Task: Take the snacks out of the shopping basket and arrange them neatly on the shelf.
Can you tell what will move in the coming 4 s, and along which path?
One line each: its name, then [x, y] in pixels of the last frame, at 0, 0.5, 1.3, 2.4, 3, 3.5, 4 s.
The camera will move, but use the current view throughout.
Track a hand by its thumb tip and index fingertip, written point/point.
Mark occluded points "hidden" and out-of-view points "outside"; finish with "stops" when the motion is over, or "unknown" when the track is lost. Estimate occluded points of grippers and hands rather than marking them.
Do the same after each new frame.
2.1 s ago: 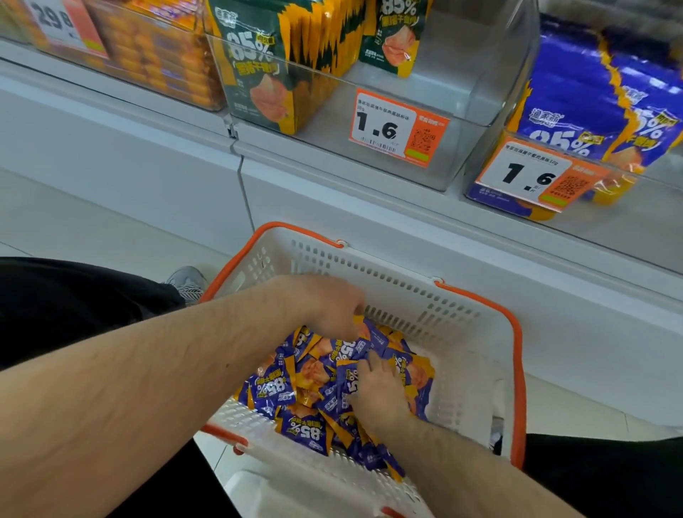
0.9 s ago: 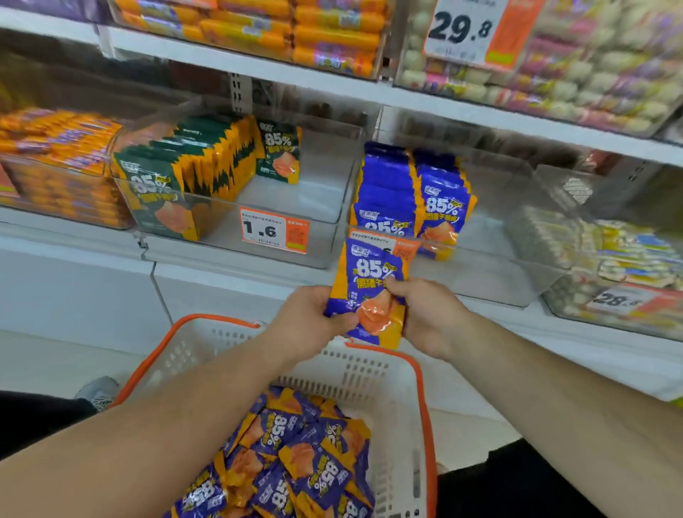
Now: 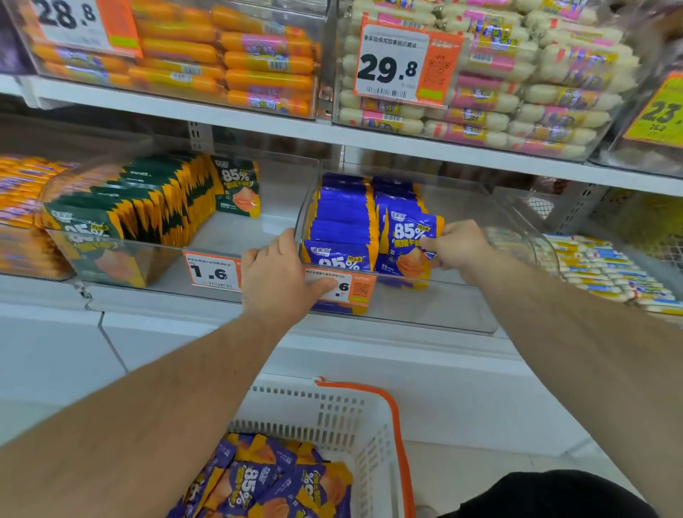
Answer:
purple and yellow snack packet: hidden hidden outside [288, 453] [353, 335] [459, 214] [404, 242]
left hand: [337, 276]/[294, 239] [337, 278]/[294, 238] [231, 418]/[233, 357] [258, 452]/[263, 398] [348, 344]/[352, 326] [343, 281]/[295, 221] [326, 277]/[293, 233]
right hand: [419, 242]/[425, 246] [409, 248]/[422, 255] [270, 396]/[268, 406] [282, 445]/[295, 432] [363, 311]/[362, 303] [475, 215]/[474, 216] [417, 238]/[420, 241]

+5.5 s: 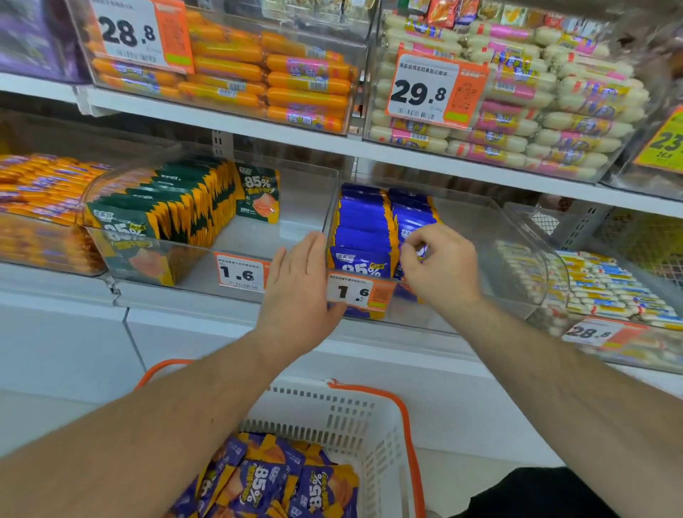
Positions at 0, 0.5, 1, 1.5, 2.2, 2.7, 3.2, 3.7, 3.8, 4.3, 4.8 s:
purple and yellow snack packet: outside outside outside [300, 400] [362, 333] [469, 232] [421, 263] [423, 266] [419, 270] stops
left hand: [346, 304]/[320, 233] [250, 432]/[257, 392] [251, 462]/[252, 436] [263, 432]/[245, 399] [357, 309]/[358, 296] [366, 286]/[320, 231] [355, 287]/[316, 226] [356, 288]/[318, 225] [353, 286]/[317, 225] [270, 396]/[277, 351] [267, 426]/[279, 385]
right hand: [410, 244]/[409, 249] [291, 449]/[298, 453] outside [327, 399]/[316, 382] [378, 324]/[382, 303] [471, 239]/[470, 232] [435, 262]/[436, 263] [440, 265]/[459, 273] [451, 246]/[461, 244] [298, 367]/[295, 370] outside

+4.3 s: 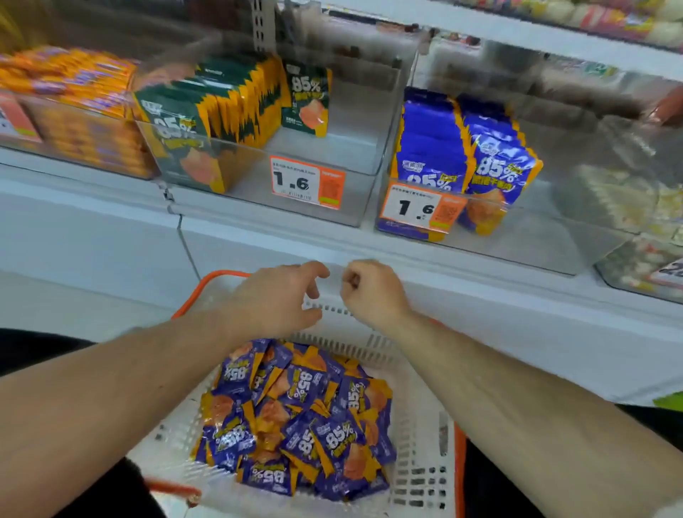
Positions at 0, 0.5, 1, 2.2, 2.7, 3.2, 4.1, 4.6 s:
purple and yellow snack packet: [364, 396] [359, 396] [358, 375] [552, 147] [491, 187] [491, 194] stops
left hand: [324, 306]/[331, 265] [318, 335]/[329, 300] [322, 334]/[325, 295] [408, 199]/[375, 136] [407, 198]/[377, 137] [413, 200]/[379, 134] [302, 368]/[298, 339] [300, 366]/[292, 347]
right hand: [348, 285]/[345, 287] [357, 420]/[356, 421] [372, 347]/[372, 350] [585, 129]/[596, 133] [505, 167]/[511, 172] [530, 165]/[541, 147] [331, 420]/[336, 421] [322, 427]/[323, 421]

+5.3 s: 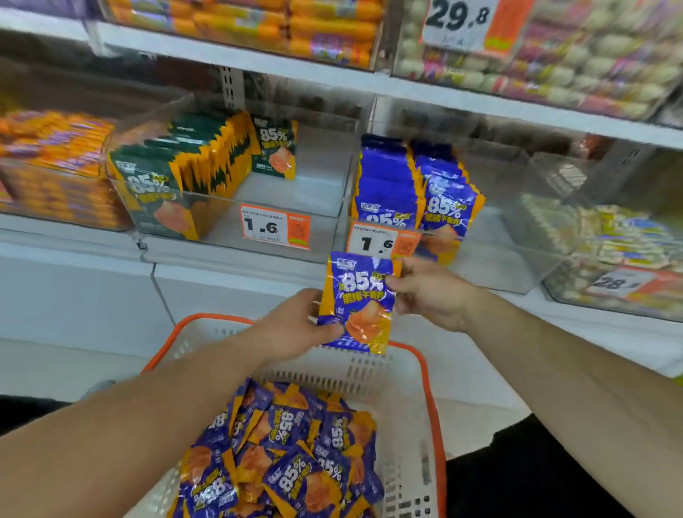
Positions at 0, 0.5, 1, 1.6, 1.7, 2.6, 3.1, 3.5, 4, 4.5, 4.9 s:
purple and yellow snack packet: [360, 302] [477, 199] [487, 181] [446, 214] [447, 216] [449, 224] [449, 224] [449, 224] [449, 224] [449, 224] hidden
purple and yellow snack packet: [304, 486] [304, 486] [304, 486] [304, 486] [304, 486] [304, 486] [296, 481] [309, 426] [386, 300] [503, 172] [452, 225]
left hand: [343, 332]/[335, 307] [395, 240]/[354, 168] [368, 234]/[338, 179] [367, 234]/[338, 180] [367, 234]/[337, 181] [287, 344]/[294, 319] [280, 388]/[285, 363] [289, 375]/[287, 338] [369, 313]/[364, 314] [373, 247]/[347, 179] [364, 246]/[346, 179]
right hand: [381, 284]/[375, 279] [508, 186]/[518, 196] [517, 165]/[528, 179] [463, 193]/[466, 198] [464, 197]/[465, 201] [316, 340]/[313, 343] [299, 460]/[306, 454] [328, 409]/[321, 412] [407, 287]/[401, 285] [508, 164]/[524, 170] [458, 215]/[467, 218]

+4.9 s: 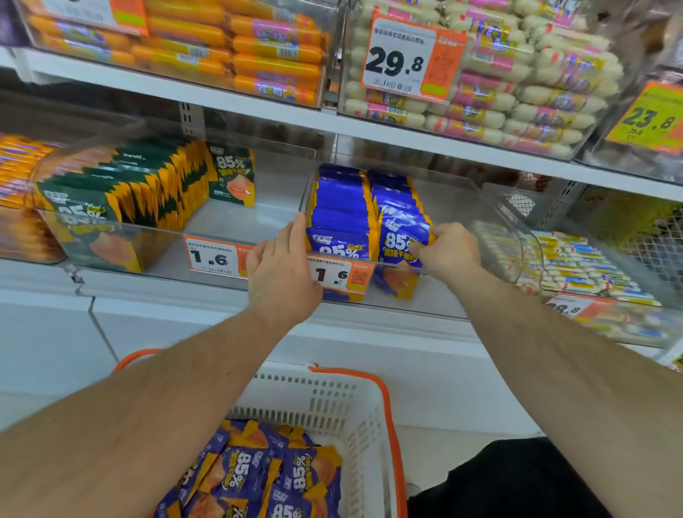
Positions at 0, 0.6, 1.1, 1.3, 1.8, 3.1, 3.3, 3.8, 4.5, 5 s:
purple and yellow snack packet: hidden outside outside outside [279, 500] [414, 226] [400, 260] [393, 271] stops
left hand: [318, 278]/[297, 212] [291, 341]/[281, 270] [230, 435]/[242, 384] [235, 441]/[242, 401] [240, 438]/[243, 394] [318, 278]/[289, 212] [317, 280]/[291, 213] [314, 289]/[300, 232] [225, 418]/[228, 385] [221, 413]/[224, 389]
right hand: [410, 245]/[419, 248] [347, 271]/[348, 263] [294, 482]/[297, 480] outside/[294, 490] [275, 483]/[278, 465] [430, 211]/[431, 196] [409, 243]/[416, 225] [402, 242]/[408, 223] [268, 455]/[271, 448] [255, 455]/[260, 452]

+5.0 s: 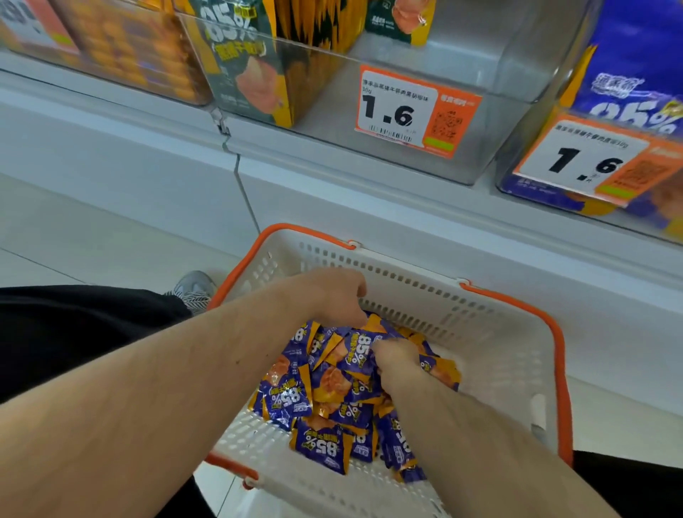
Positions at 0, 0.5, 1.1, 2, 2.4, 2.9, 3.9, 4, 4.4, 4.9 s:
purple and yellow snack packet: [354, 350] [471, 316] outside outside outside stops
purple and yellow snack packet: hidden hidden hidden hidden hidden hidden [445, 329] [480, 314] [643, 247] outside
left hand: [365, 312]/[365, 285] [450, 316]/[438, 266] [667, 134]/outside [565, 171]/[556, 26] [548, 193]/[570, 65] [376, 317]/[387, 277] [404, 325]/[405, 269] [440, 313]/[432, 256] [611, 249]/[634, 226] [566, 193]/[561, 66]
right hand: [377, 348]/[385, 349] [478, 273]/[476, 275] outside outside outside [412, 336]/[412, 342] [472, 306]/[464, 311] [508, 280]/[503, 284] outside outside

